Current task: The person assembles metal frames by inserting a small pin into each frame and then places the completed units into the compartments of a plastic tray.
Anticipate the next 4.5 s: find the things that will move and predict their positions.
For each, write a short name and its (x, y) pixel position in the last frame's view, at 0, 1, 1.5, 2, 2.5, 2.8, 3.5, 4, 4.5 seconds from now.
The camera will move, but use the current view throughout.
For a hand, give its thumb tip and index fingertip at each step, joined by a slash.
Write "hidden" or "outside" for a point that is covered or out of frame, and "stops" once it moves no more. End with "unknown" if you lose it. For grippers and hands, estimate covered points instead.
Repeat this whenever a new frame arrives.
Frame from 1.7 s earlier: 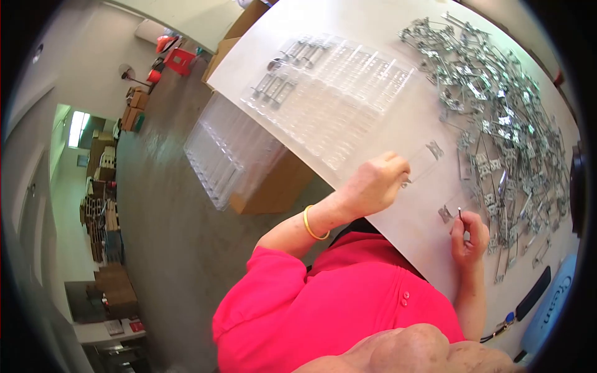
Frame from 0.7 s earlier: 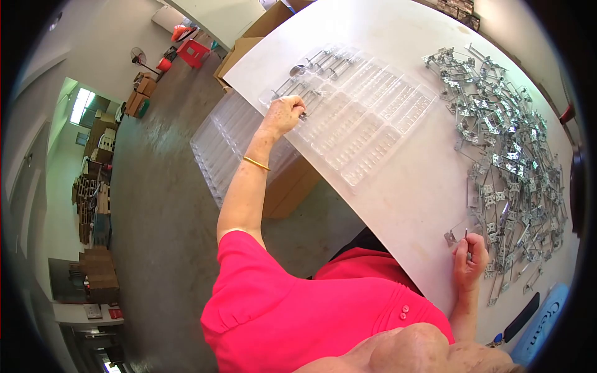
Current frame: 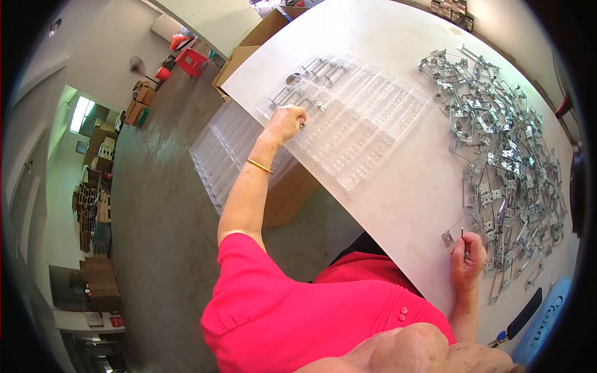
metal frame with end brackets: (454, 243) (454, 244) (466, 232) (466, 225) (463, 216) (463, 216) (473, 219) (472, 227) (469, 240)
small metal pin: (463, 234) (459, 245) (446, 253) (460, 253) (471, 243) (481, 231) (482, 228) (483, 227) (478, 246)
left hand: (303, 121)/(304, 119) (354, 132)/(355, 129) (457, 229)/(458, 214) (468, 235)/(470, 215) (470, 195)/(477, 221) (471, 192)/(474, 225) (473, 214)/(471, 225) (472, 228)/(466, 233) (472, 237)/(461, 249)
right hand: (462, 240)/(463, 241) (457, 244)/(460, 243) (446, 259)/(451, 259) (457, 259)/(465, 258) (468, 250)/(473, 249) (479, 242)/(477, 241) (482, 238)/(477, 239) (486, 235)/(482, 228) (490, 233)/(483, 238)

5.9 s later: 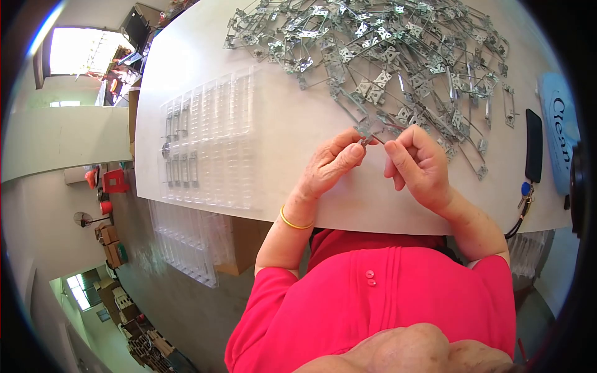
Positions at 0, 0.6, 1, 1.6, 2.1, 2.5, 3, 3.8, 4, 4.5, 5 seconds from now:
metal frame with end brackets: (364, 137) (367, 144) (372, 157) (369, 138) (365, 130) (375, 145) (377, 148) (369, 169) (373, 152) (361, 155) (363, 152)
small metal pin: (379, 140) (378, 137) (382, 152) (393, 126) (381, 135) (386, 140) (383, 141) (386, 139) (386, 139) (373, 145) (372, 147)
left hand: (361, 145)/(374, 144) (372, 155)/(369, 140) (377, 165)/(371, 145) (359, 141)/(377, 152) (355, 137)/(377, 148) (375, 155)/(373, 145) (371, 155)/(369, 150) (363, 162)/(377, 153) (321, 164)/(371, 135) (352, 153)/(372, 130) (340, 147)/(367, 126)
right hand: (392, 149)/(398, 155) (394, 138)/(390, 140) (388, 145)/(389, 146) (411, 130)/(413, 126) (393, 148)/(399, 142) (390, 146)/(394, 141) (389, 152)/(387, 156) (389, 165)/(386, 162) (398, 153)/(399, 145) (387, 154)/(390, 147) (383, 156)/(384, 151)

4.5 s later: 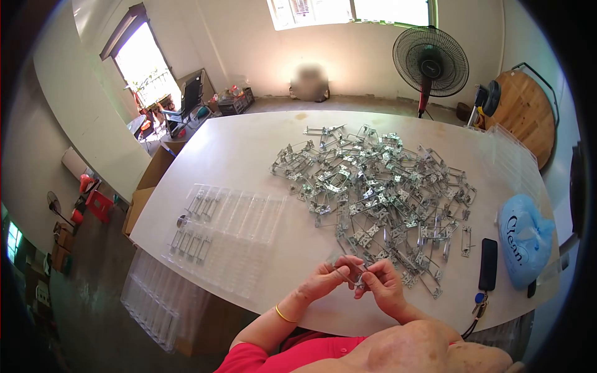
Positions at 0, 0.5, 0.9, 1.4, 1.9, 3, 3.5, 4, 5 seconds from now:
metal frame with end brackets: (351, 274) (352, 272) (345, 265) (355, 261) (354, 260) (364, 270) (362, 267) (357, 260) (358, 263)
small metal pin: (360, 269) (359, 270) (371, 258) (364, 256) (362, 258) (367, 261) (385, 260) (366, 260) (376, 260)
left hand: (347, 271)/(361, 260) (340, 266)/(359, 256) (342, 254)/(357, 263) (345, 258)/(359, 269) (348, 262)/(355, 267) (359, 276)/(358, 273) (355, 272)/(361, 278) (349, 260)/(358, 270) (353, 266)/(355, 270)
right hand: (368, 275)/(370, 271) (365, 277)/(366, 273) (375, 266)/(372, 264) (371, 261)/(369, 263) (368, 262)/(365, 265) (374, 259)/(368, 266) (390, 245)/(386, 252) (370, 264)/(368, 267) (372, 263)/(370, 263)

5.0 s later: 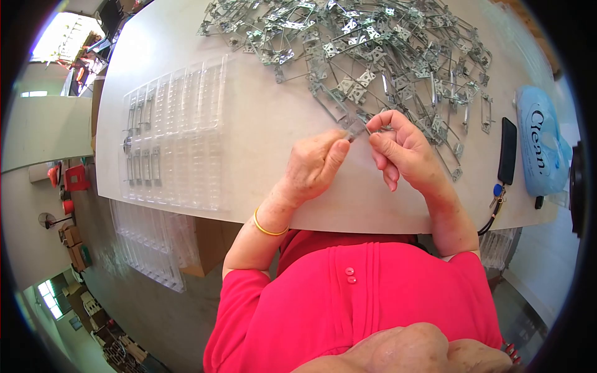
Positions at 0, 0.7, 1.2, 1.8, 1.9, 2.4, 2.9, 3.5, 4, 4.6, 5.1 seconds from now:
metal frame with end brackets: (353, 133) (371, 167) (350, 134) (345, 129) (344, 127) (356, 140) (351, 146) (340, 159) stops
small metal pin: (381, 130) (386, 150) (369, 130) (362, 134) (367, 132) (366, 134) (371, 135) (360, 144) stops
left hand: (345, 141)/(349, 142) (363, 171)/(362, 168) (339, 133)/(357, 147) (343, 136)/(349, 139) (341, 135)/(349, 140) (350, 147)/(354, 147) (322, 191)/(312, 182) (283, 263)/(283, 259) (273, 251)/(273, 255) (297, 280)/(300, 279) (294, 251)/(295, 247)
right hand: (375, 134)/(372, 133) (383, 126)/(384, 135) (383, 140)/(390, 133) (372, 147)/(375, 147) (375, 146)/(377, 148) (367, 154)/(368, 151) (379, 149)/(373, 144) (369, 157)/(363, 154) (367, 160)/(361, 158) (370, 158)/(363, 154) (368, 156)/(368, 155)

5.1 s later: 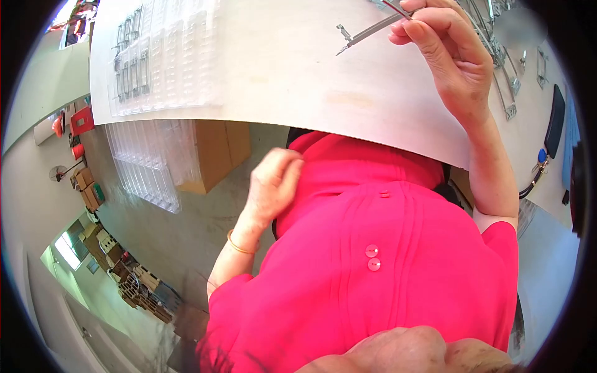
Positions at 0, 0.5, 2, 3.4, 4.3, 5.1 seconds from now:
metal frame with end brackets: (371, 30) (369, 32) hidden (326, 53) (335, 58) (118, 40)
small metal pin: (397, 9) (390, 10) hidden (380, 41) (362, 27) (365, 24)
left hand: (300, 163)/(302, 157) (365, 153)/(367, 129) (284, 173)/(279, 172) (304, 61)/(290, 46) (321, 81)/(308, 68) (115, 54)/(115, 56)
right hand: (416, 27)/(416, 26) (412, 30)/(410, 31) (432, 13)/(418, 8) (390, 46)/(393, 43) (376, 35)/(377, 39) (378, 33)/(382, 39)

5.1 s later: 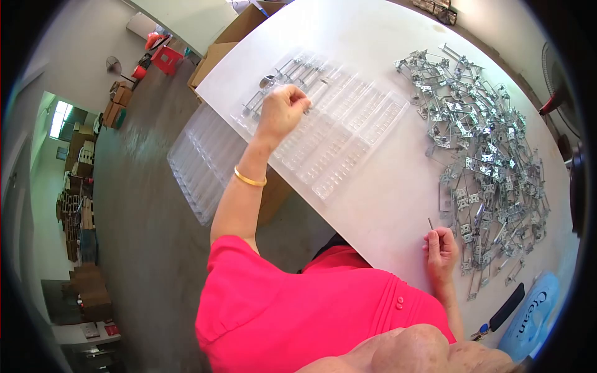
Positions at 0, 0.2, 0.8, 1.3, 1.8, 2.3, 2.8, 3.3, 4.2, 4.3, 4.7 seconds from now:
metal frame with end brackets: (315, 93) (312, 77) (323, 80) (322, 81) (322, 82) (323, 80) (325, 84) stops
small metal pin: (431, 225) (431, 225) (430, 224) (430, 225) (430, 226) (430, 226) (428, 230) (426, 235) (434, 238) stops
left hand: (309, 102)/(306, 102) (309, 85)/(305, 86) (318, 89)/(314, 87) (317, 84)/(316, 83) (314, 89)/(314, 87) (316, 87)/(313, 85) (421, 212)/(424, 199) (422, 234)/(422, 232) (458, 194)/(434, 204) (458, 194)/(437, 200) (440, 190)/(439, 191)

